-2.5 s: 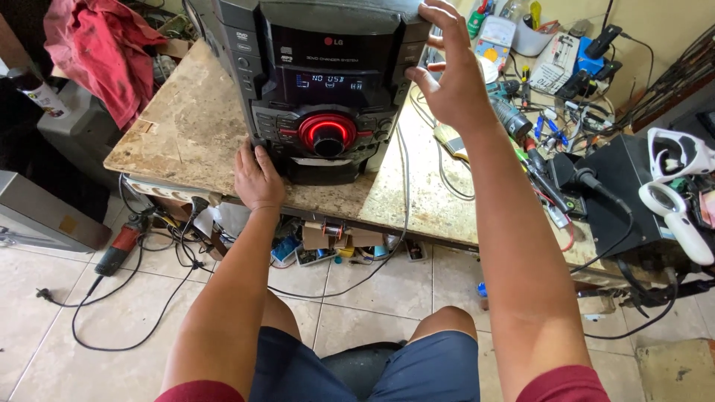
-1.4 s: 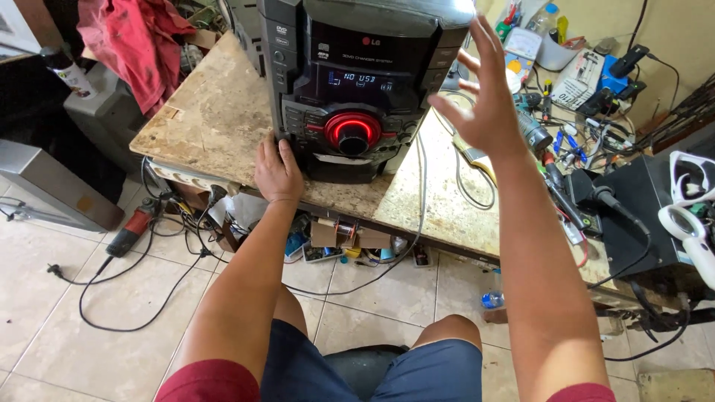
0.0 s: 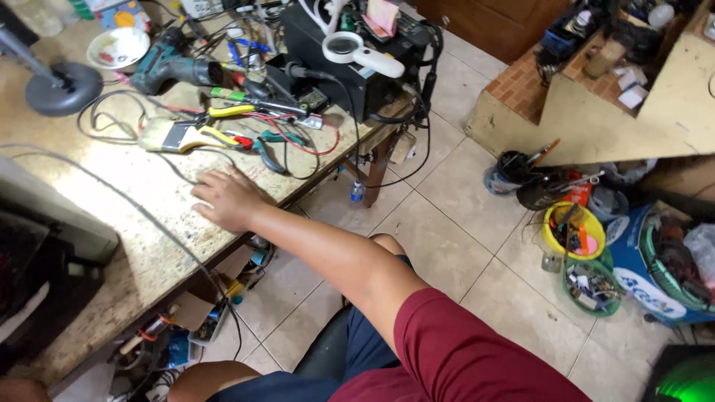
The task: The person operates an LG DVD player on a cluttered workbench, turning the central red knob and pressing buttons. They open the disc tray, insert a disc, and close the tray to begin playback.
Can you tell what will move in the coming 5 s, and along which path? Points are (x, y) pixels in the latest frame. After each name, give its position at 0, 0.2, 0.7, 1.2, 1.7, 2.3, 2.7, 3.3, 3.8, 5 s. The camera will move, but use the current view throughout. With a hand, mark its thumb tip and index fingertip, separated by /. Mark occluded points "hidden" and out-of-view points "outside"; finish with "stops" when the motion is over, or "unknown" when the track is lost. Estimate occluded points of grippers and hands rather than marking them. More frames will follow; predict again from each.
right hand: (192, 208)/(191, 193) (191, 208)/(193, 199) (189, 223)/(186, 206) (186, 224)/(186, 208) (63, 243)/outside (3, 256)/outside outside (110, 244)/(91, 217) (137, 242)/(135, 232) (134, 246)/(134, 236)

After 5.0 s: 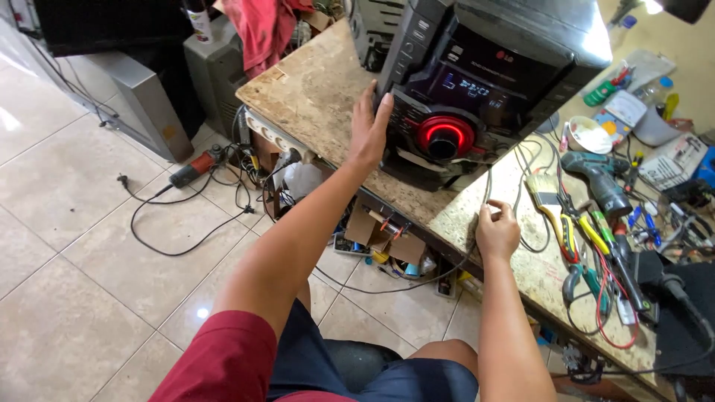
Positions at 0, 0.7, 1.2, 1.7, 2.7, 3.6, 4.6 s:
left hand: (389, 96)/(374, 80) (375, 132)/(361, 110) (375, 135)/(359, 114) stops
right hand: (481, 208)/(485, 205) (478, 207)/(483, 202) (504, 172)/(526, 151) (500, 143)/(533, 119) (516, 151)/(550, 116) (512, 146)/(524, 130) (509, 147)/(515, 135)

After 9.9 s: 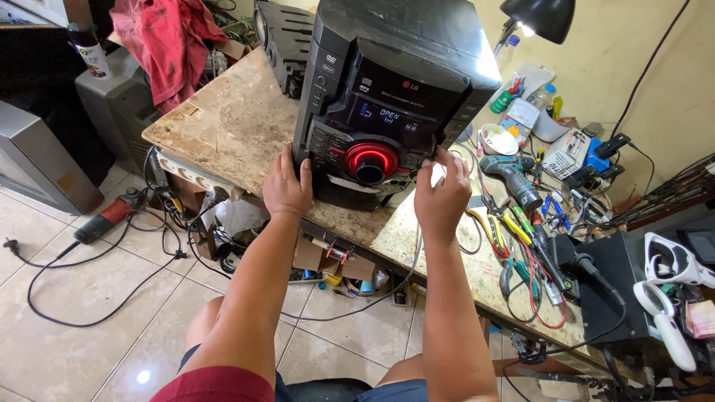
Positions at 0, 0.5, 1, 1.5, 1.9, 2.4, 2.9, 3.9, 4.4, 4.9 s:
black disc changer tray: (402, 98) (402, 98) (402, 98) (402, 98) (402, 98) (399, 120) (394, 124) (378, 140) stops
left hand: (310, 162)/(288, 146) (309, 163)/(288, 145) (309, 163)/(289, 145) (310, 163)/(288, 145) (309, 163)/(288, 146) (308, 163)/(287, 145) (307, 162)/(287, 145) (294, 177)/(287, 171) (301, 175)/(286, 166) (293, 184)/(289, 181)
right hand: (430, 163)/(435, 152) (430, 163)/(436, 152) (430, 163)/(437, 152) (430, 163)/(437, 152) (430, 164)/(436, 153) (428, 166)/(432, 156) (426, 166)/(428, 164) (496, 204)/(460, 198) (487, 206)/(478, 213) (437, 219)/(448, 213)

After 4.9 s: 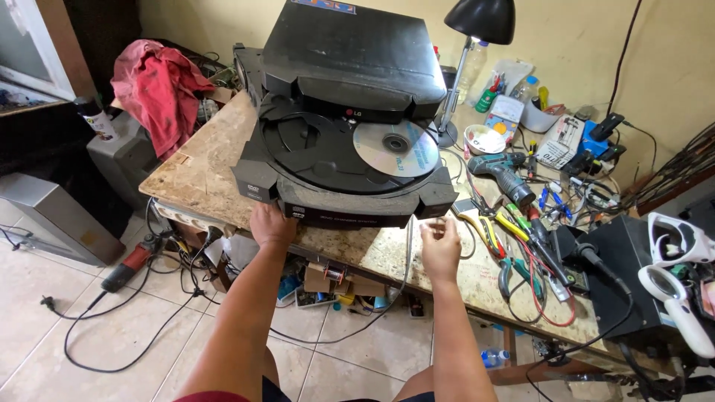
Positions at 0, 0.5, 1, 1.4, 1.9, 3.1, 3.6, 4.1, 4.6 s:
black disc changer tray: (344, 160) (344, 160) (346, 155) (349, 140) (353, 122) stops
left hand: (282, 212)/(279, 209) (282, 210)/(277, 214) (284, 193)/(267, 179) stops
right hand: (421, 227)/(432, 220) (344, 266)/(374, 238) (344, 247)/(367, 203) (339, 258)/(340, 241) (422, 235)/(424, 230) (418, 238)/(418, 236) stops

